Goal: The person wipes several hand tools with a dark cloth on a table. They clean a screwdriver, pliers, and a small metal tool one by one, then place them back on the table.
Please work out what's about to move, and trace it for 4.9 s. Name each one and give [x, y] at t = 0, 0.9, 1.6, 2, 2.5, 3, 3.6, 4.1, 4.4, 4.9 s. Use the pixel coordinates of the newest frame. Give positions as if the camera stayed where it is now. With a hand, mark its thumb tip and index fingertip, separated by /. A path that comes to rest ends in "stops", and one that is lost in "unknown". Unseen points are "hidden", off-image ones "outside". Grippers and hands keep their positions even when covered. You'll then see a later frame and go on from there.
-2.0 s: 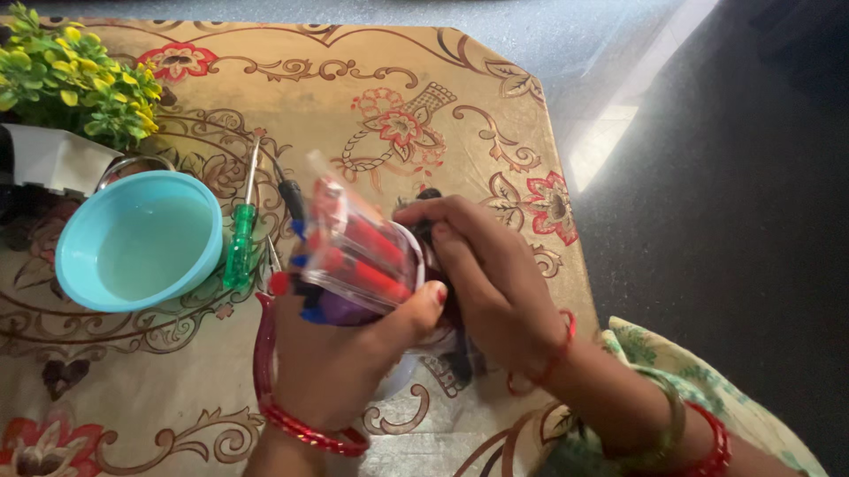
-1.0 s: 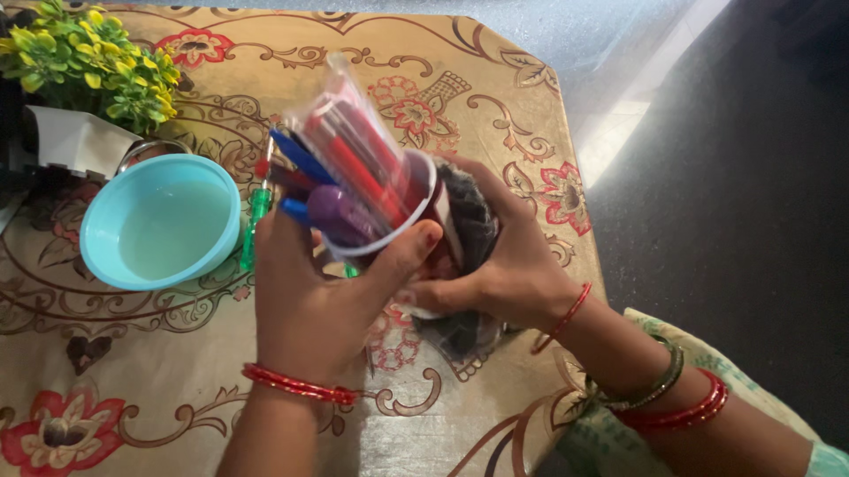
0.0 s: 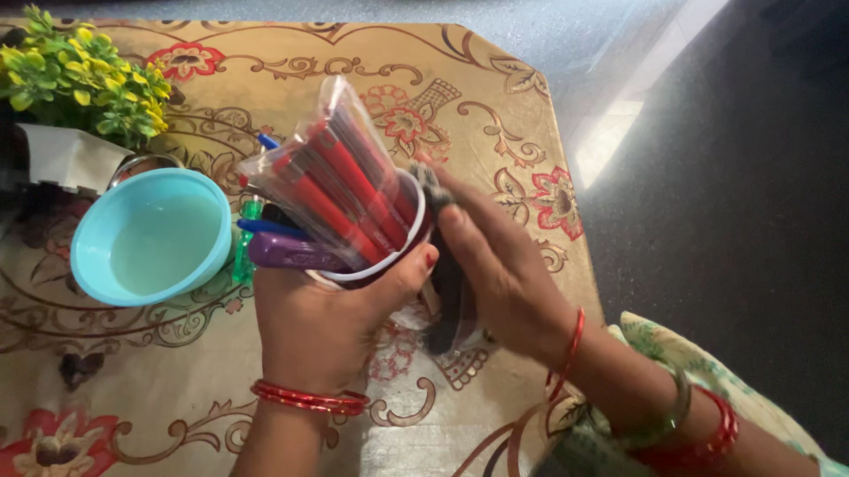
white mug filled with pens: [378, 245] [412, 258] [413, 241] [411, 232] [426, 230] [409, 220] [403, 214] [407, 210] stops
dark checked cloth: [447, 272] [470, 307] [467, 291] [458, 285] [465, 275] [455, 285] [456, 280] [449, 284] stops
left hand: [432, 251]/[380, 174] [467, 291]/[424, 218] [462, 255]/[426, 215] [461, 250]/[387, 208] [445, 277]/[400, 230] [430, 254]/[350, 211] [413, 261]/[358, 217] [416, 263]/[366, 207] [419, 262]/[369, 203] [410, 261]/[363, 208]
right hand: [454, 220]/[428, 173] [462, 187]/[433, 189] [452, 209]/[438, 182] [461, 200]/[450, 195] [471, 212]/[462, 173] [451, 228]/[456, 209] [439, 222]/[452, 211] [438, 251]/[446, 233] [447, 248]/[430, 232] [432, 260]/[432, 248]

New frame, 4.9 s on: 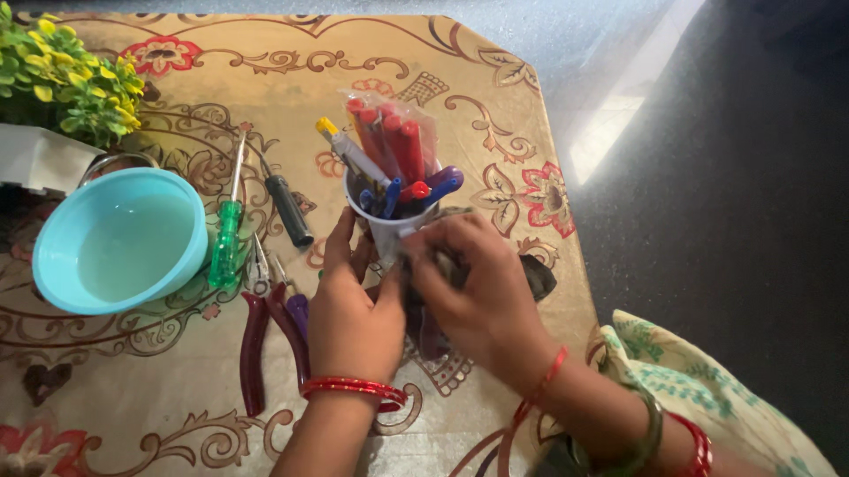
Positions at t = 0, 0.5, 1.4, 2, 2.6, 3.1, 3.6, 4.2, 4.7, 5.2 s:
white mug filled with pens: [393, 208] [392, 211] [393, 215] [399, 209] [414, 219] [417, 232] stops
dark checked cloth: [435, 281] [430, 285] [443, 325] [352, 229] [367, 206] [370, 217] [350, 226] [369, 238] [356, 234] [337, 216]
left hand: [397, 262]/[347, 208] [397, 282]/[351, 202] [460, 367]/[442, 311] [327, 225]/[316, 215] [340, 211]/[357, 194] [333, 203]/[368, 192] [342, 200]/[347, 175] [362, 269]/[363, 245] [350, 257]/[358, 237] [351, 233]/[369, 231]
right hand: [419, 261]/[418, 248] [416, 235]/[422, 242] [417, 254]/[406, 262] [410, 229]/[453, 142] [395, 247]/[423, 172] [400, 275]/[403, 227] [397, 289]/[401, 249] [395, 291]/[389, 239] [394, 291]/[393, 217] [394, 282]/[394, 220]

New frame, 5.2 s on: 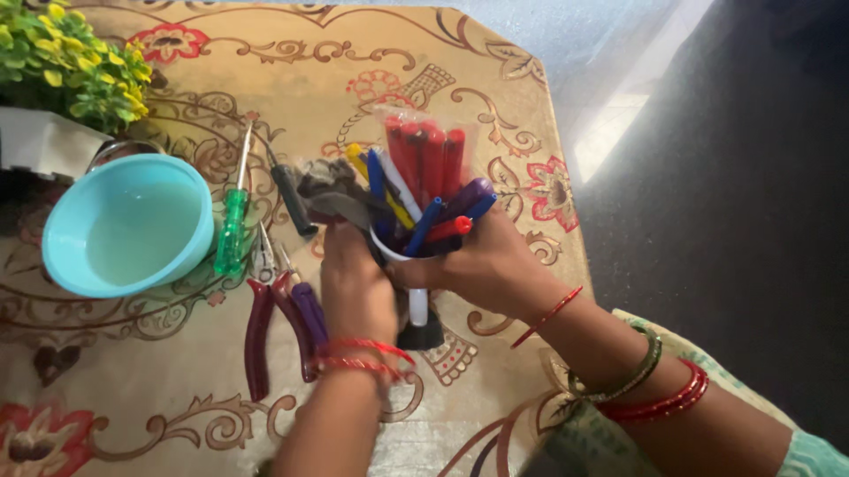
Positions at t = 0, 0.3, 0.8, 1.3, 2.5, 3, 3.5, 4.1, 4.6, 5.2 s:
white mug filled with pens: [418, 228] [418, 225] [424, 225] [420, 225] [422, 230] [421, 228] [419, 228] [424, 221] [421, 229] [423, 212]
dark checked cloth: [340, 205] [357, 204] [355, 205] [352, 236] [352, 242] [349, 229] [349, 218] [355, 222] [356, 215] [365, 231]
left hand: [354, 223]/[371, 221] [348, 220]/[363, 204] [352, 213]/[375, 208] [358, 252]/[378, 246] [371, 267]/[388, 264] [355, 244]/[387, 254] [358, 235]/[386, 243] [360, 233]/[382, 237] [360, 229]/[383, 242] [380, 261]/[401, 274]
right hand: [397, 272]/[397, 210] [395, 270]/[400, 226] [401, 268]/[405, 227] [395, 270]/[396, 215] [401, 274]/[402, 214] [400, 277]/[399, 205] [402, 273]/[405, 222] [402, 267]/[407, 219] [402, 276]/[402, 220] [402, 254]/[411, 223]

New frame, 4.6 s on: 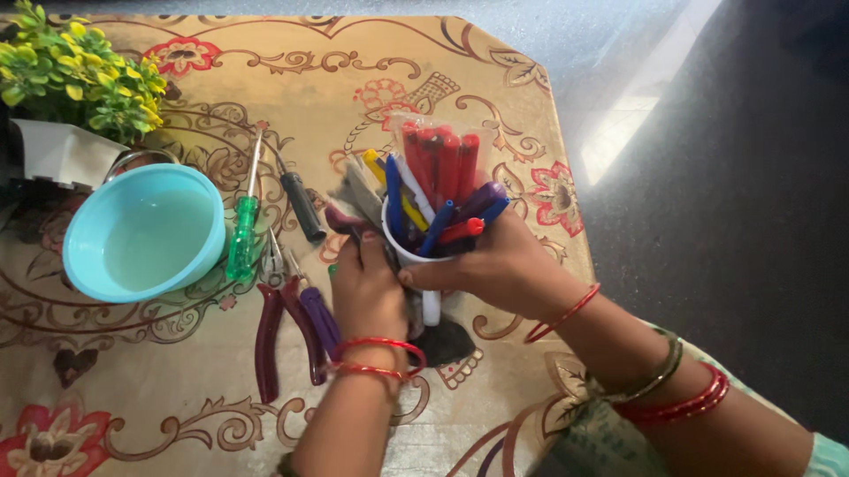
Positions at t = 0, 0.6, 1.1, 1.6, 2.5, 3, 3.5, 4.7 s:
white mug filled with pens: [430, 231] [432, 213] [439, 195] [434, 180] [429, 193] [431, 196] [426, 198] [425, 204]
dark checked cloth: [365, 216] [374, 231] [375, 201] [424, 237] [480, 254] [481, 240] [462, 246] [489, 220]
left hand: [369, 230]/[391, 242] [389, 261]/[409, 274] [385, 229]/[383, 224] [404, 229]/[430, 230] [414, 245]/[374, 185] [420, 248]/[404, 189] [424, 238]/[400, 186] [436, 236]/[374, 179]
right hand: [410, 277]/[411, 221] [410, 255]/[419, 224] [410, 228]/[431, 169] [453, 218]/[474, 201] [495, 269]/[492, 236] [510, 246]/[504, 206] [461, 274]/[475, 224] [484, 201]/[479, 188]

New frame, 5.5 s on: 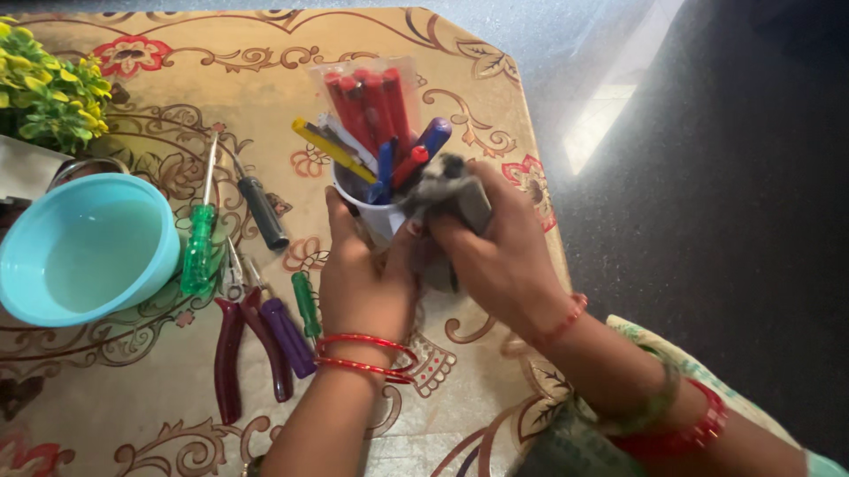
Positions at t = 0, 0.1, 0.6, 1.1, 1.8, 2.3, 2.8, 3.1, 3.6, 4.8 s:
white mug filled with pens: [381, 193] [383, 193] [378, 188] [386, 175] [376, 189] [367, 189] [371, 193] [368, 189] [369, 189] [370, 146]
dark checked cloth: [444, 212] [408, 248] [401, 248] [432, 213] [443, 202] [414, 221] [409, 237] [402, 233] [406, 232] [416, 192]
left hand: [413, 230]/[341, 184] [416, 224]/[388, 186] [364, 247]/[362, 179] [367, 220]/[342, 162] [393, 215]/[373, 197] [371, 218]/[360, 192] [370, 221]/[365, 196] [360, 228]/[361, 196] [371, 218]/[361, 194] [384, 189]/[367, 160]
right hand: [437, 224]/[432, 207] [420, 256]/[414, 216] [427, 265]/[421, 214] [455, 237]/[447, 183] [458, 221]/[455, 177] [434, 251]/[431, 186] [423, 243]/[420, 199] [428, 240]/[415, 191] [424, 238]/[415, 195] [433, 214]/[428, 146]

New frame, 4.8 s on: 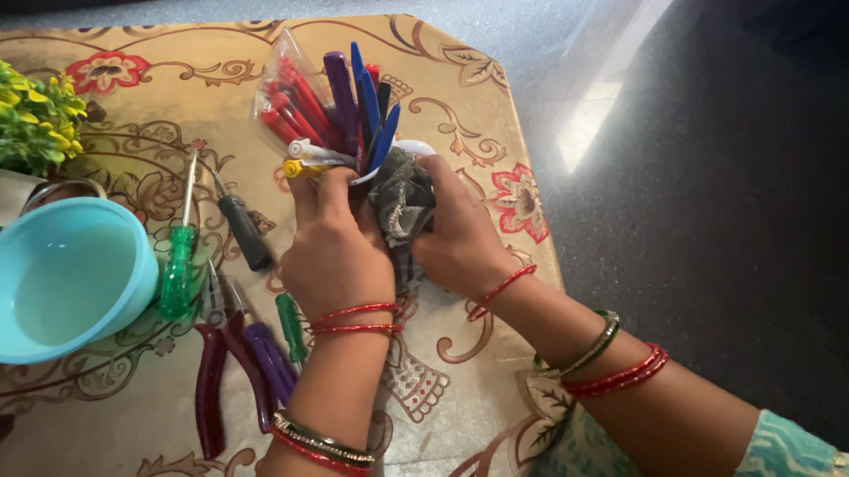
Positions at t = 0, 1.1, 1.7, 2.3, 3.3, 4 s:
white mug filled with pens: [348, 162] [356, 109] [299, 167] [281, 181] [277, 186] [277, 186]
dark checked cloth: [401, 205] [396, 184] [367, 242] [359, 254] [411, 278] [413, 260]
left hand: [367, 204]/[347, 175] [350, 147]/[338, 108] [313, 188]/[282, 183] [312, 235]/[283, 191] [388, 284]/[380, 272] [341, 262]/[339, 244]
right hand: [419, 228]/[412, 157] [403, 209]/[395, 112] [381, 255]/[340, 159] [368, 252]/[350, 213] [402, 279]/[404, 252] [403, 261]/[413, 248]

